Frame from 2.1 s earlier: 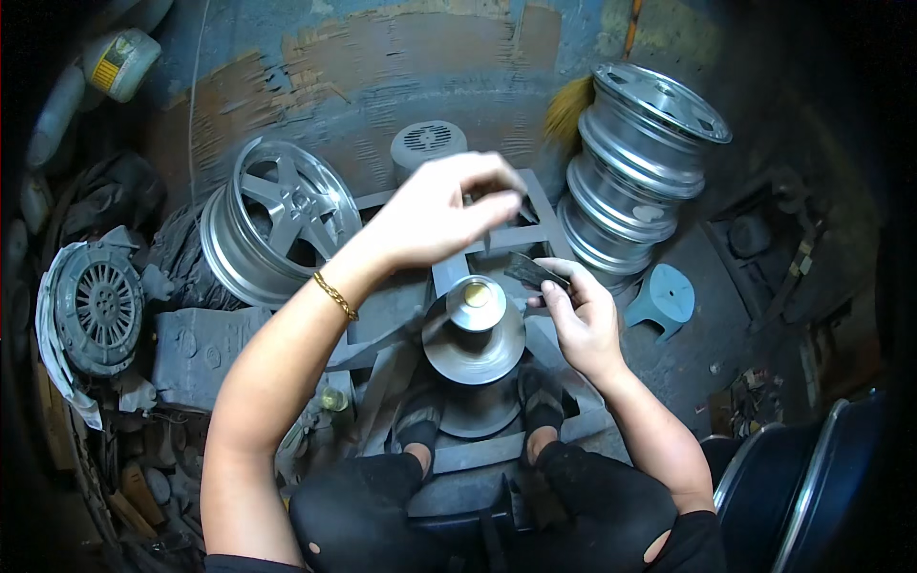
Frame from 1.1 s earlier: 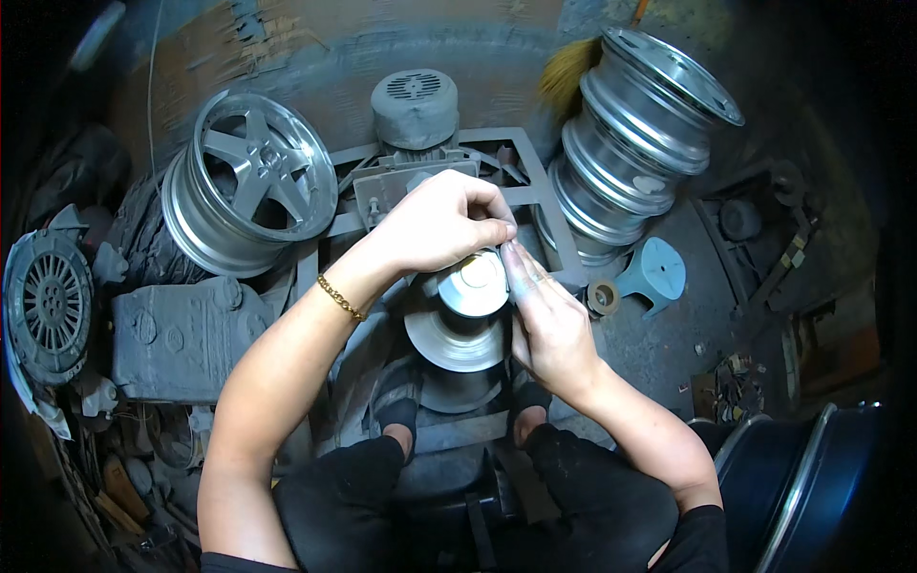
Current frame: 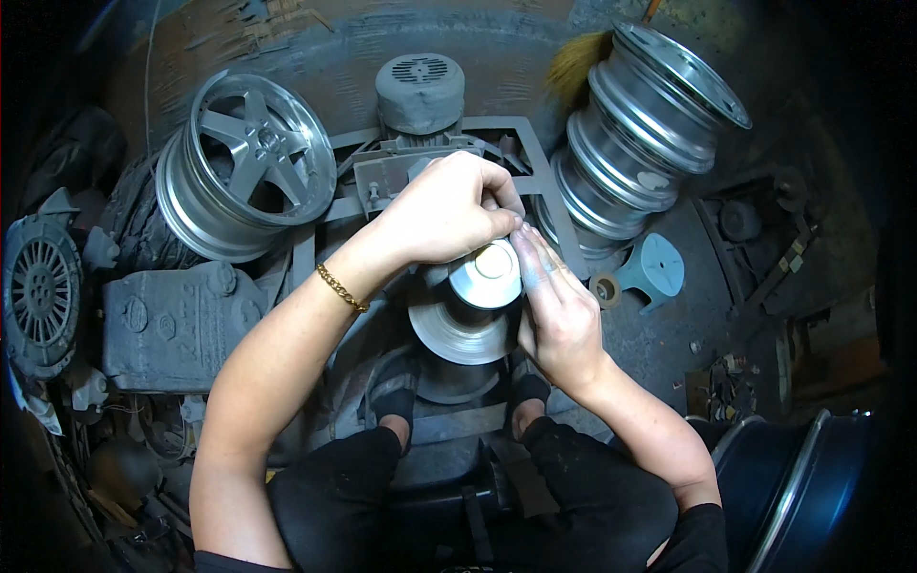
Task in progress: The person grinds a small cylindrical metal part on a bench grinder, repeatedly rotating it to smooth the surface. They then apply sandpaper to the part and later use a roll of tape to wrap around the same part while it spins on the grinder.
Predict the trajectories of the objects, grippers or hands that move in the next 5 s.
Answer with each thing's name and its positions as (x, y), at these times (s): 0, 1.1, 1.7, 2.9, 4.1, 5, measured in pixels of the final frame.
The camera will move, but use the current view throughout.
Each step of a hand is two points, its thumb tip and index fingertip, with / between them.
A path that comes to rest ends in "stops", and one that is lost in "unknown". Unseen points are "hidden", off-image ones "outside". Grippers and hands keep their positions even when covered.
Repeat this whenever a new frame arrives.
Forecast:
dark folded sandpaper piece: (520, 232) (517, 230) (514, 231) hidden (592, 255) (570, 264)
left hand: (510, 225)/(505, 219) (506, 219)/(503, 217) (508, 220)/(504, 216) (250, 423)/(233, 414) (277, 247)/(279, 200) (435, 278)/(458, 215)

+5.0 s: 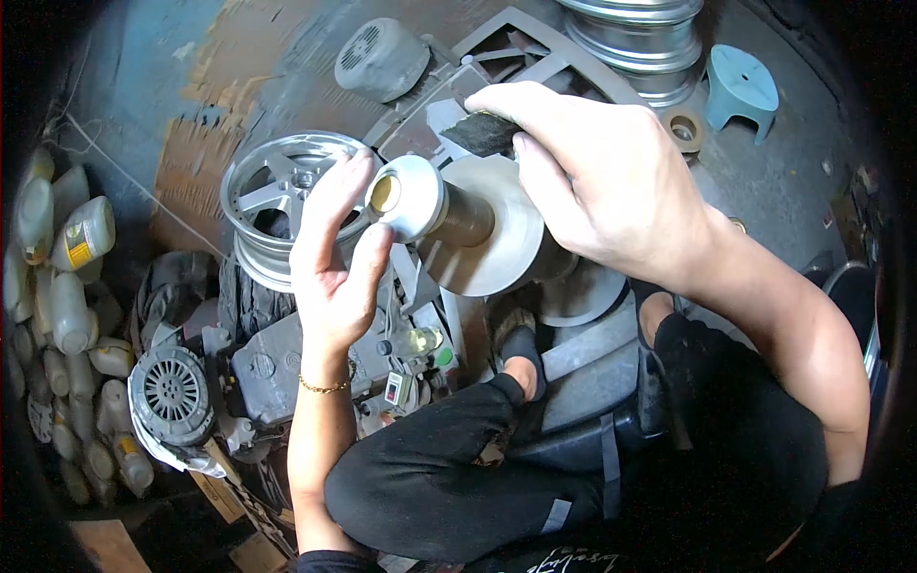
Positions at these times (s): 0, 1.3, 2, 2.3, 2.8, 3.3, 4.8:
dark folded sandpaper piece: (483, 133) (471, 144) (472, 148) (471, 149) (470, 150) (468, 151) (482, 147)
left hand: (387, 232)/(367, 167) (400, 222)/(370, 163) (360, 218)/(378, 192) (357, 219)/(377, 193) (354, 217)/(376, 193) (366, 218)/(375, 194) (423, 242)/(371, 193)
right hand: (531, 143)/(484, 101) (521, 153)/(474, 116) (507, 172)/(505, 142) (508, 173)/(506, 142) (519, 158)/(472, 121) (519, 158)/(473, 122) (522, 166)/(498, 131)

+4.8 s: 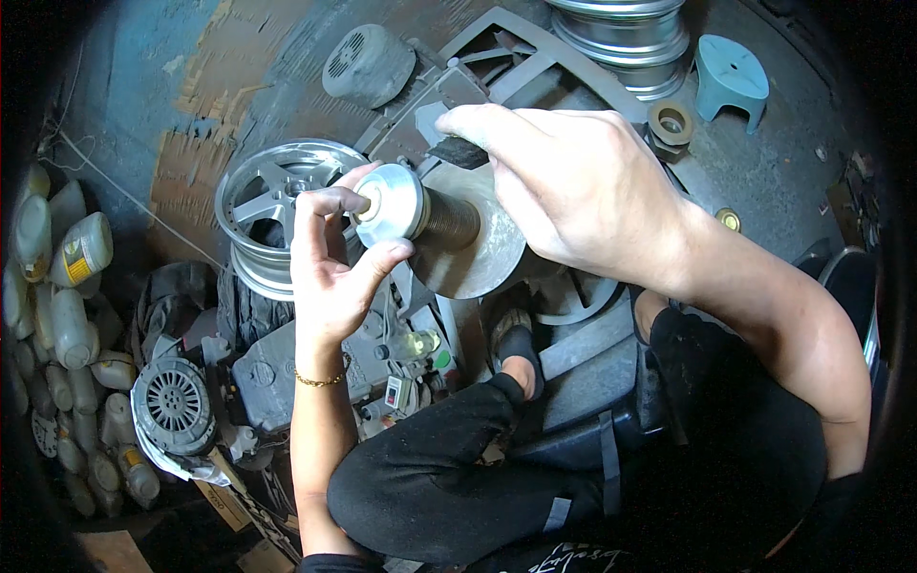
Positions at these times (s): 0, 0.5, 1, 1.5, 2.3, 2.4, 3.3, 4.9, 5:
dark folded sandpaper piece: (460, 152) (459, 154) (461, 153) (461, 155) (464, 153) (460, 145) (229, 237) (347, 278) (350, 279)
round silver metal cap: (387, 205) (385, 204) (384, 205) (384, 207) (388, 205) (385, 207) (407, 202) (425, 180) (428, 178)
left hand: (409, 248)/(357, 201) (402, 245)/(341, 172) (416, 250)/(346, 154) (416, 252)/(350, 148) (404, 223)/(334, 163) (306, 210)/(281, 169) (218, 281)/(225, 269) (342, 286)/(340, 270) (343, 290)/(344, 274)
right hand: (501, 168)/(475, 136) (497, 174)/(485, 145) (497, 172)/(488, 147) (507, 166)/(472, 131) (518, 161)/(469, 126) (518, 148)/(468, 111) (426, 247)/(400, 135) (447, 229)/(357, 156) (447, 230)/(366, 155)

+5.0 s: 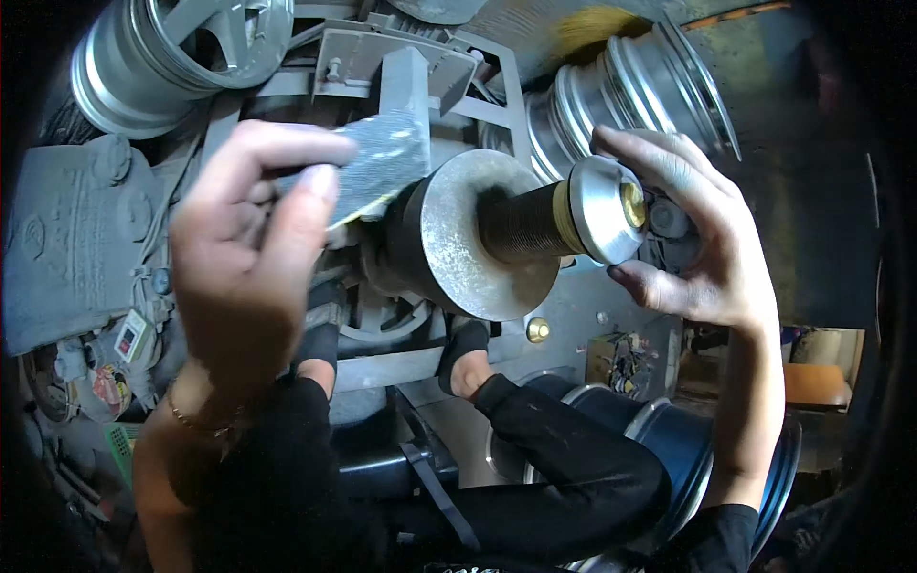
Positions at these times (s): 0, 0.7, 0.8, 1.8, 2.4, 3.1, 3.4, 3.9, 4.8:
dark folded sandpaper piece: (364, 169) (264, 181) (263, 181) (234, 253) (572, 485) (598, 472) (608, 467) (631, 454) hidden
round silver metal cap: (608, 211) (640, 227) (639, 225) (573, 204) (587, 194) (554, 177) (594, 202) (594, 202) (572, 202)
left hand: (329, 173)/(350, 148) (215, 194)/(232, 171) (212, 194)/(229, 171) (204, 316)/(188, 215) (659, 316)/(670, 217) (569, 250)/(579, 155) unknown
right hand: (630, 289)/(623, 141) (622, 299)/(614, 160) (621, 298)/(617, 156) (677, 352)/(688, 321) (583, 498)/(598, 477) (561, 463)/(558, 450) (556, 462)/(557, 445) (618, 464)/(648, 386) (588, 268)/(579, 172)

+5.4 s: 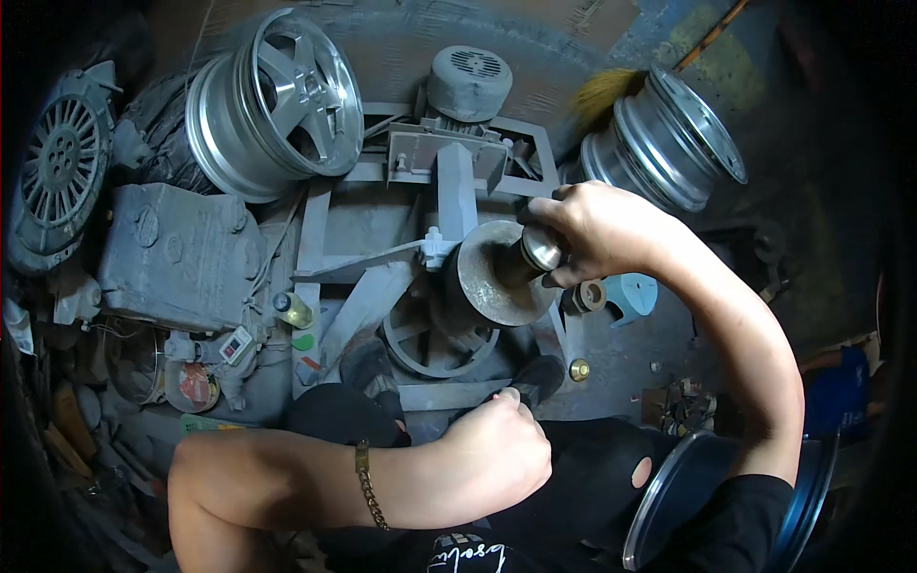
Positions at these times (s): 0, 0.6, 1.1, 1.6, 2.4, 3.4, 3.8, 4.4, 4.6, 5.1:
dark folded sandpaper piece: hidden hidden hidden (550, 467) (602, 450) hidden hidden hidden hidden hidden
round silver metal cap: (543, 246) (552, 252) (623, 102) (620, 319) (625, 346) (606, 309) (606, 282) (598, 277) (601, 253) (581, 201)
left hand: (511, 467)/(505, 447) (508, 480)/(500, 465) (510, 481)/(503, 464) (490, 465)/(490, 453) (517, 469)/(510, 453) (500, 479)/(507, 466) (498, 482)/(500, 470) (513, 475)/(508, 469) (509, 475)/(503, 466) (475, 476)/(465, 468)
right hand: (562, 274)/(539, 219) (578, 276)/(540, 220) (604, 136)/(613, 94) (662, 259)/(573, 286) (640, 280)/(562, 299) (587, 304)/(574, 290) (561, 279)/(571, 260) (552, 300)/(576, 267) (546, 291)/(568, 234) (539, 258)/(560, 228)

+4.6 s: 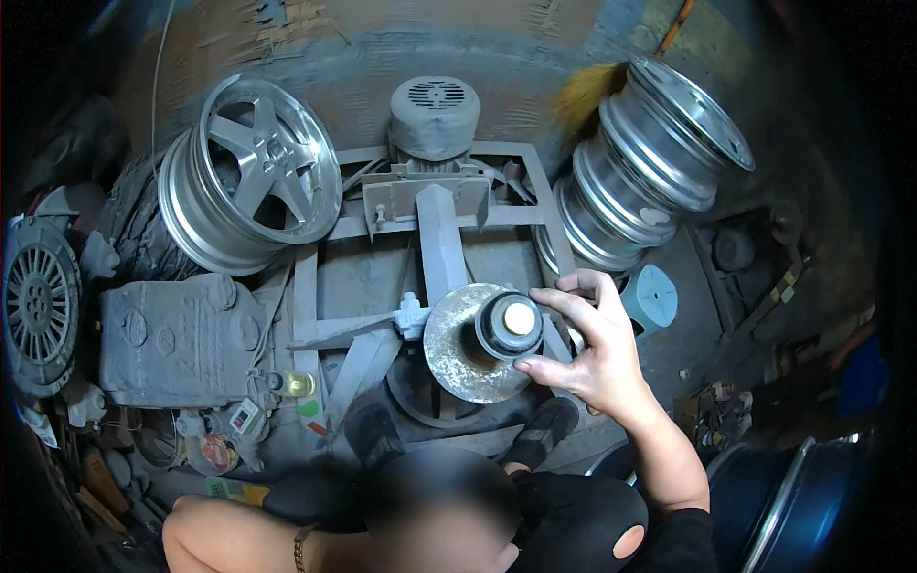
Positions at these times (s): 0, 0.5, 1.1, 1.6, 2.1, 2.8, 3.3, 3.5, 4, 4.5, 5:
dark folded sandpaper piece: hidden hidden (302, 442) (335, 456) (323, 463) (303, 475) (327, 463) (340, 455) (394, 423) (577, 342) hidden
round silver metal cap: (576, 329) (536, 271) (643, 370) (538, 472) (342, 432) (274, 521) (276, 528) (276, 528) hidden hidden hidden
left hand: (486, 561)/(481, 553) (447, 565)/(437, 558) (333, 450)/(331, 437) (342, 456)/(337, 449) (338, 436)/(340, 427) (294, 502)/(279, 508) (339, 424)/(329, 418) (338, 417)/(330, 413) (366, 426)/(361, 416) (478, 358)/(452, 276) (426, 319)/(425, 299)
right hand: (525, 365)/(545, 295) (507, 337)/(532, 293) (650, 339)/(633, 327) (557, 458)/(533, 451) (384, 386)/(371, 387) (390, 420)/(379, 408) (488, 506)/(467, 448) (541, 523)/(530, 457) (473, 472)/(442, 434) (597, 361)/(589, 349) (483, 279)/(472, 269)

